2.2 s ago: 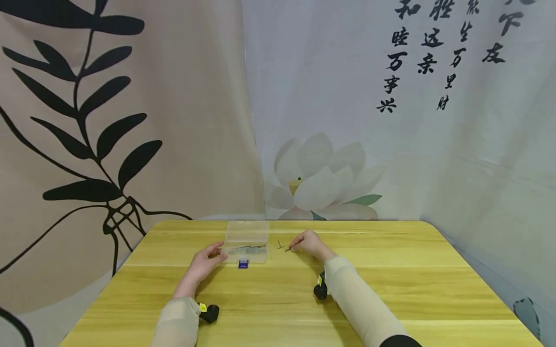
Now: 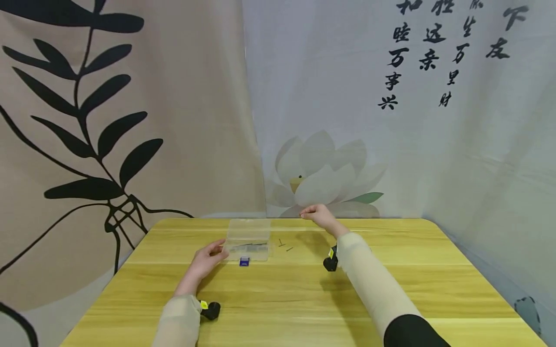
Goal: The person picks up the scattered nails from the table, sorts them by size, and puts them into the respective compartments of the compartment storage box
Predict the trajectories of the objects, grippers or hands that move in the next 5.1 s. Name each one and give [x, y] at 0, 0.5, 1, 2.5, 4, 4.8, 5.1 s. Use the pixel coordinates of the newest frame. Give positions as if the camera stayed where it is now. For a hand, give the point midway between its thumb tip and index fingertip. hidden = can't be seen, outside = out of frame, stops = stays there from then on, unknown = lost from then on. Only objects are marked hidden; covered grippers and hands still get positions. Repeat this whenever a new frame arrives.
small dark nail: [301, 214] [297, 211] [296, 210] [271, 230] [261, 246] hidden hidden
right hand: [296, 215] [295, 211] [293, 210] [267, 229] [258, 247] [279, 239] [286, 241]

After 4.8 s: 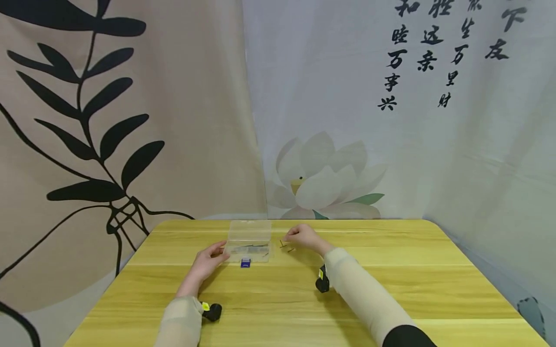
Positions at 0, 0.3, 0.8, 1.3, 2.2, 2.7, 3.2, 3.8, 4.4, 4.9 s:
small dark nail: [291, 251] [291, 251] [291, 250] [291, 250] [294, 248] [297, 233] [298, 223] [300, 219] [286, 222] [270, 237]
right hand: [280, 239] [287, 241] [287, 247] [287, 248] [289, 245] [293, 231] [294, 222] [294, 217] [281, 222] [266, 236]

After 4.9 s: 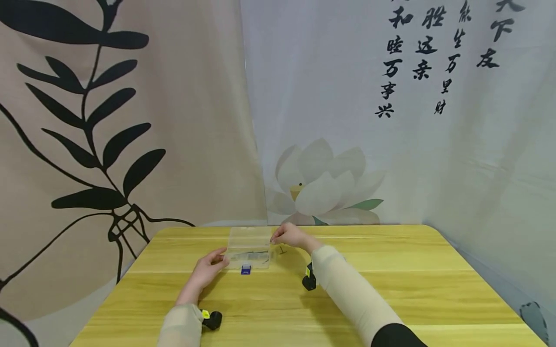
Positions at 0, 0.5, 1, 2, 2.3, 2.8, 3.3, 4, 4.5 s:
small dark nail: [271, 242] [263, 250] [262, 257] hidden hidden hidden hidden hidden hidden
right hand: [267, 242] [259, 251] [256, 257] [277, 247] stops

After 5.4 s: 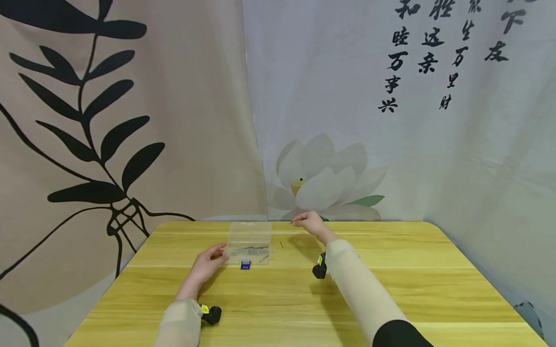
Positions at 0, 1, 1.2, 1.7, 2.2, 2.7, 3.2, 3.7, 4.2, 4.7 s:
small dark nail: [292, 224] [290, 221] [283, 224] [272, 238] [262, 245] [259, 248] [257, 252] [257, 254] hidden hidden
right hand: [287, 222] [284, 220] [279, 224] [267, 238] [259, 245] [256, 248] [254, 252] [254, 255] [256, 247] [272, 237]

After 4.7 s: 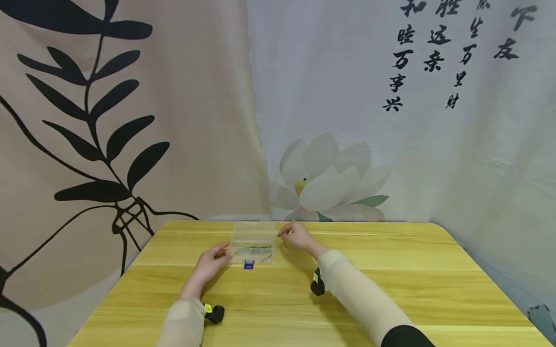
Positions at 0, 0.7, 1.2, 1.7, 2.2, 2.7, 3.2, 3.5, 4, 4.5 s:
small dark nail: [285, 244] [285, 244] [286, 245] [287, 246] [290, 248] [291, 249] [291, 250] [293, 247] [294, 239] [293, 224]
right hand: [276, 236] [280, 241] [280, 243] [281, 244] [286, 246] [287, 246] [287, 247] [288, 245] [290, 238] [289, 224]

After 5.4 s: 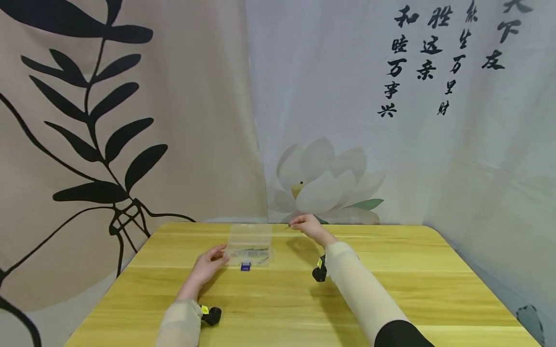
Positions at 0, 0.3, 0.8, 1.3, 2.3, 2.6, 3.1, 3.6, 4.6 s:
small dark nail: [288, 227] [285, 230] [280, 234] [279, 234] [268, 237] [266, 240] [262, 243] [258, 248] [258, 254]
right hand: [285, 225] [282, 229] [277, 233] [276, 232] [265, 236] [263, 238] [259, 241] [255, 247] [254, 253]

